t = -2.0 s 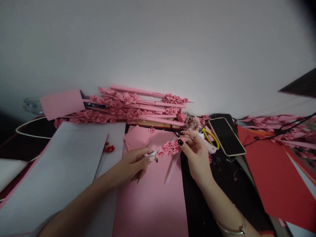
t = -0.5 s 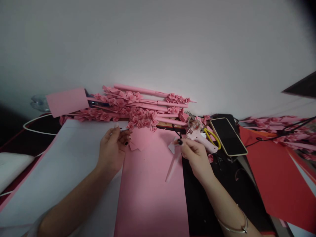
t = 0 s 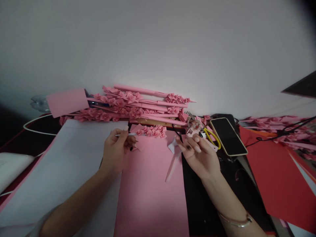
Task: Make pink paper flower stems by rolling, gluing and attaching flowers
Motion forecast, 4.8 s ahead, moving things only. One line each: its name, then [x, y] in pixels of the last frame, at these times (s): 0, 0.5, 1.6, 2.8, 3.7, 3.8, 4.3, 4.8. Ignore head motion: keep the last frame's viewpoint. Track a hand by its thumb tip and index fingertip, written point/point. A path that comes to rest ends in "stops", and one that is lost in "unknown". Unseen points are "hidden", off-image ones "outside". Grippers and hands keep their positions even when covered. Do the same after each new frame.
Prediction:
paper stem with pink roses: [150, 132] [143, 125] [130, 146] [115, 141] [106, 153] stops
left hand: [131, 129]/[126, 136] [122, 127]/[121, 133] [109, 122]/[104, 119] [104, 110]/[97, 117] [166, 183]/[162, 194] [158, 170]/[155, 182] [98, 156]/[93, 128] [80, 153]/[87, 136]
right hand: [199, 136]/[198, 141] [194, 143]/[185, 145] [206, 142]/[199, 144] [211, 141]/[205, 148] [208, 153]/[203, 161] [214, 156]/[209, 163] [266, 151]/[270, 132] [164, 160]/[155, 158]

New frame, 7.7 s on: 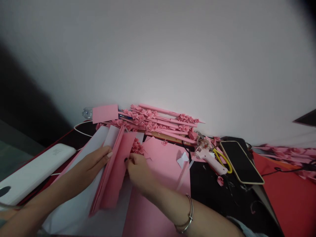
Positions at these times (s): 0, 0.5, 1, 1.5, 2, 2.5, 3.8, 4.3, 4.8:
large pink paper sheet: hidden hidden hidden hidden hidden hidden [128, 165] [139, 154] [165, 140]
stack of white and pink sheets: [101, 168] [101, 167] [107, 167] [115, 169] [117, 170] [114, 169] hidden [104, 158] [117, 158]
left hand: [107, 157]/[113, 157] [110, 150]/[107, 158] [118, 152]/[114, 161] [127, 157]/[120, 166] [126, 159]/[123, 167] [122, 157]/[121, 164] unknown
right hand: [127, 161]/[123, 168] [138, 161]/[133, 164] [129, 156]/[128, 162] [130, 160]/[128, 167] [132, 161]/[132, 168] [132, 157]/[131, 157] [139, 163]/[134, 164] [157, 152]/[154, 152] [180, 143]/[178, 143]

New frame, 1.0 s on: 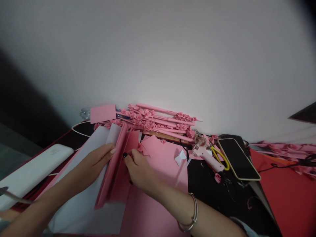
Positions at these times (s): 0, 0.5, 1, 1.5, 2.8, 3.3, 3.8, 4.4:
large pink paper sheet: hidden hidden hidden hidden [125, 164] [136, 153] [162, 138] [147, 145]
stack of white and pink sheets: [105, 166] [113, 168] [116, 169] [113, 168] hidden [103, 158] [117, 158] [114, 158]
left hand: [115, 151]/[111, 159] [125, 156]/[118, 164] [124, 157]/[121, 165] [120, 155]/[118, 163] unknown
right hand: [127, 155]/[126, 161] [128, 158]/[125, 165] [130, 160]/[130, 166] [130, 156]/[129, 156] [137, 161]/[131, 162] [155, 151]/[152, 151] [177, 141]/[175, 141] [164, 143]/[161, 145]

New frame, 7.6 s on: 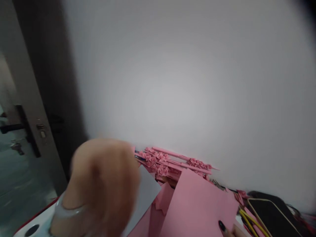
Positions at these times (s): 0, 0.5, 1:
stack of white and pink sheets: [143, 192] [123, 211] [117, 211]

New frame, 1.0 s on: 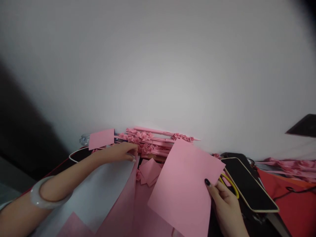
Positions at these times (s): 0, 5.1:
large pink paper sheet: [185, 190] [236, 171]
stack of white and pink sheets: [101, 194] [75, 200]
right hand: [205, 183]/[201, 174] [250, 180]/[254, 179]

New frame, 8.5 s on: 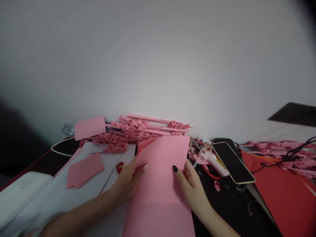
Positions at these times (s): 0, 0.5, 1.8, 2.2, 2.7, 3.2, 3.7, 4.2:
large pink paper sheet: [160, 171] [162, 177] [155, 195] [156, 195] [149, 185] [140, 183] [148, 187] [151, 192]
left hand: [145, 164]/[146, 167] [148, 167]/[151, 163] [142, 167]/[149, 166] [143, 165]/[149, 165] [138, 151]/[138, 151] [138, 149]/[137, 150] [140, 153]/[140, 154] [144, 162]/[146, 161]
right hand: [175, 167]/[172, 156] [181, 169]/[175, 161] [183, 167]/[178, 160] [179, 167]/[173, 162] [183, 166]/[182, 171] [192, 161]/[189, 158] [214, 161]/[216, 157] [217, 161]/[216, 153]

